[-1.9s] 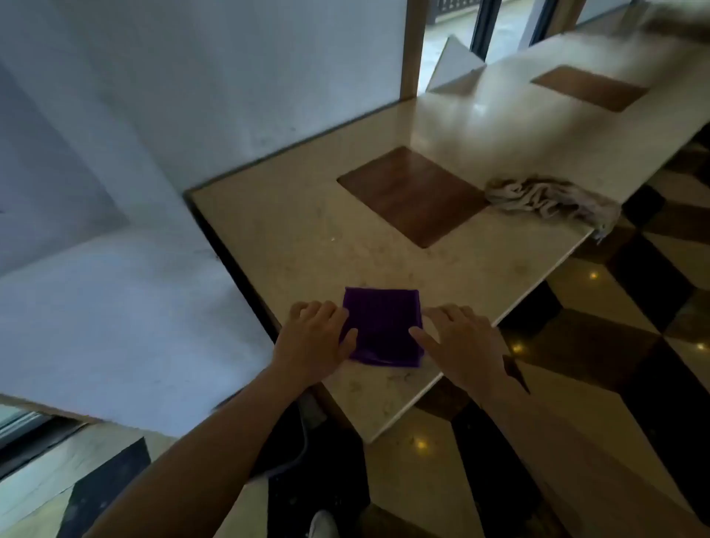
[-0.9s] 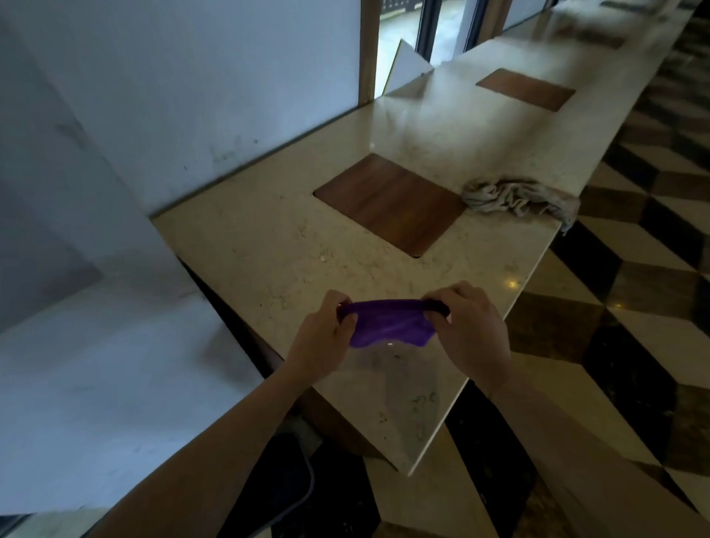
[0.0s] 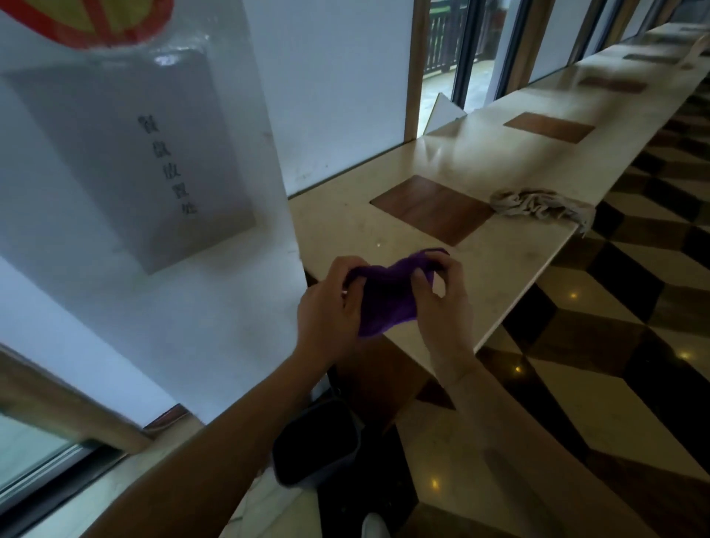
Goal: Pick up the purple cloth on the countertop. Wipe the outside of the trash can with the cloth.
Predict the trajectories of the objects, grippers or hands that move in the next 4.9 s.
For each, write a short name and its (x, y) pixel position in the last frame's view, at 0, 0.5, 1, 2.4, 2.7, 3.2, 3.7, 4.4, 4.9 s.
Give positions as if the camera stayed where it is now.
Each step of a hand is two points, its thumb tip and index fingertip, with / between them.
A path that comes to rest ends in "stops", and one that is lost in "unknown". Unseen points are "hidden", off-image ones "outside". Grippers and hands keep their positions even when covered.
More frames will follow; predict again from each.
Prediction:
purple cloth: (389, 295) (366, 381) (349, 454) (322, 473) (349, 482) (303, 490) (346, 476) (314, 489) (369, 487)
gray plastic trash can: (317, 441) (317, 441) (317, 441) (312, 494) (309, 493) (323, 499) (313, 495) (322, 502) (313, 508)
left hand: (359, 282)/(365, 269) (349, 422)/(358, 407) (307, 477)/(304, 470) (282, 494)/(283, 508) (278, 494)/(283, 504) (285, 505)/(289, 519) (283, 503)/(283, 516) (301, 483)/(309, 488) (295, 492)/(302, 495)
right hand: (412, 276)/(420, 256) (353, 390)/(367, 372) (337, 462)/(347, 449) (309, 496)/(313, 475) (335, 498)/(340, 479) (291, 515)/(292, 492) (334, 495)/(338, 473) (300, 516)/(302, 498) (364, 495)/(368, 486)

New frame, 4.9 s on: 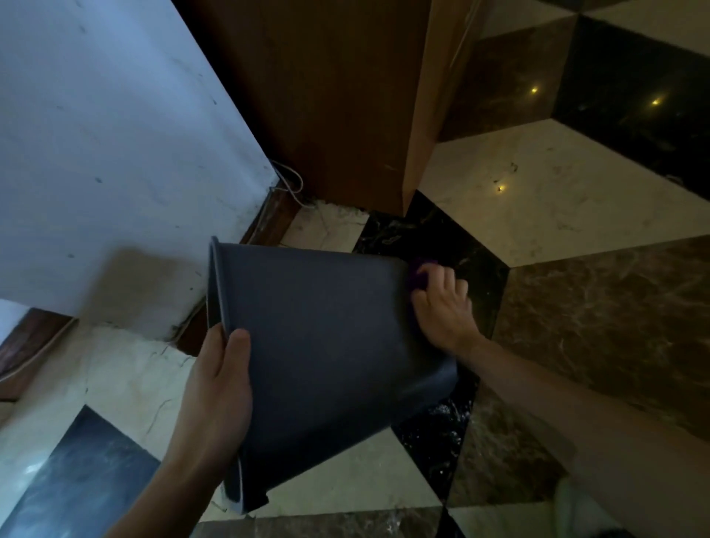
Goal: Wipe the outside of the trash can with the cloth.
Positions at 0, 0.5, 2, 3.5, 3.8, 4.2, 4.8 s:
purple cloth: (420, 274) (432, 296) (309, 262) (394, 261) (399, 280) (435, 293) (387, 303)
gray plastic trash can: (324, 355) (311, 329) (319, 335) (294, 352) (278, 331) (313, 352) (310, 378)
left hand: (239, 326)/(264, 326) (250, 187)/(244, 210) (196, 310)/(220, 276) (177, 284)/(184, 290) (195, 206)/(206, 249) (207, 236)/(221, 271) (214, 334)/(239, 356)
right hand: (416, 289)/(419, 275) (429, 304)/(432, 289) (303, 319)/(300, 283) (389, 287)/(387, 271) (390, 311)/(391, 289) (438, 287)/(439, 275) (385, 321)/(382, 303)

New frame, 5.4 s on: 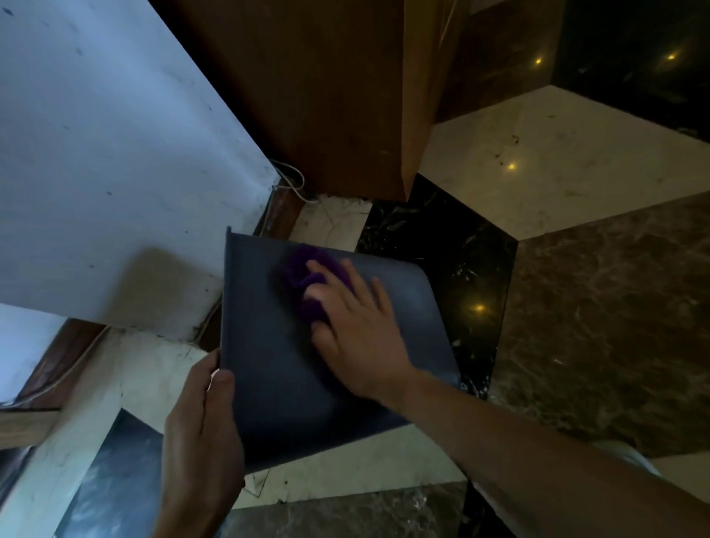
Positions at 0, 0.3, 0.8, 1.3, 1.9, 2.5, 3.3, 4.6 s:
purple cloth: (314, 277) (402, 261) (273, 292) (458, 290) (452, 296) (467, 294) (385, 218) (405, 194)
gray plastic trash can: (331, 349) (326, 353) (348, 358) (338, 362) (319, 322) (325, 280) (312, 290) (317, 299)
left hand: (220, 363)/(242, 336) (222, 378)/(248, 361) (249, 394)/(267, 377) (256, 345)/(258, 318) (229, 175)/(239, 204) (219, 271)/(240, 313) (220, 315)/(256, 330) (229, 337)/(262, 359)
right hand: (316, 324)/(306, 294) (403, 285)/(397, 268) (256, 343)/(248, 320) (447, 293)/(443, 286) (456, 274)/(452, 264) (483, 249)/(476, 242) (384, 244)/(377, 230) (402, 203)/(399, 200)

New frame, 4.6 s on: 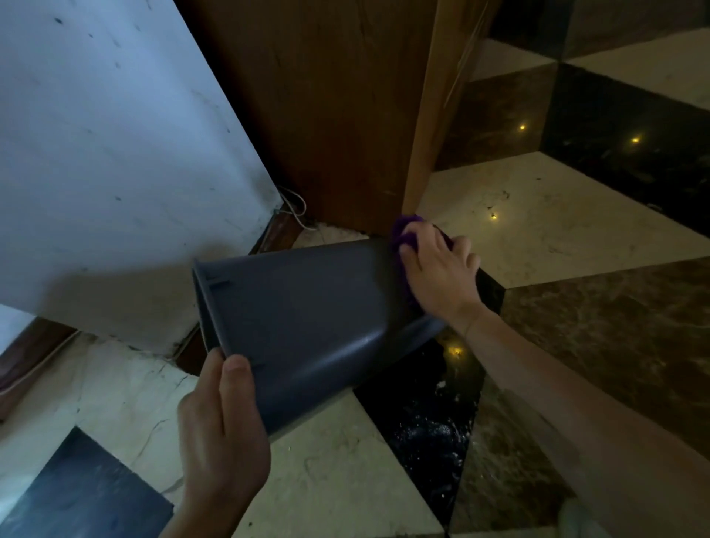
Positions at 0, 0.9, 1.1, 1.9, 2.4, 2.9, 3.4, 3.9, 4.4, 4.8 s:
purple cloth: (408, 235) (385, 252) (438, 257) (448, 312) (306, 285) (444, 339) (450, 260) (464, 263) (399, 248) (396, 258)
gray plastic trash can: (322, 327) (308, 337) (325, 319) (332, 358) (348, 365) (332, 366) (353, 336) (347, 340) (278, 284) (287, 289)
left hand: (232, 358)/(259, 384) (223, 360)/(246, 387) (237, 344)/(254, 360) (239, 304)/(217, 364) (261, 297)/(276, 338) (225, 357)/(244, 389) (260, 372)/(287, 315) (184, 358)/(215, 384) (157, 360)/(188, 360) (159, 359)/(190, 355)
right hand: (405, 244)/(401, 240) (383, 269)/(380, 261) (436, 253)/(434, 253) (451, 291)/(447, 290) (295, 304)/(295, 295) (437, 332)/(439, 334) (376, 195)/(391, 218) (399, 217)/(401, 234) (360, 207)/(365, 211) (363, 208)/(367, 214)

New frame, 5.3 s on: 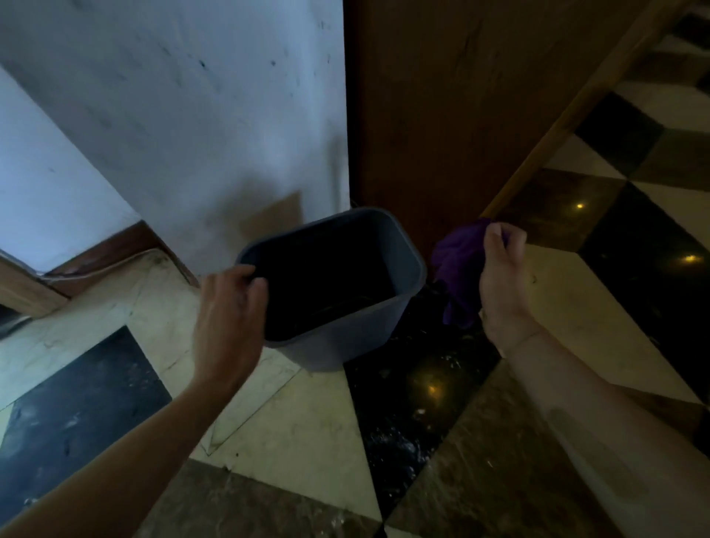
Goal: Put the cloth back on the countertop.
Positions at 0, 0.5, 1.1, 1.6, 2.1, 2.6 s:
purple cloth: (460, 270) hidden hidden hidden hidden outside

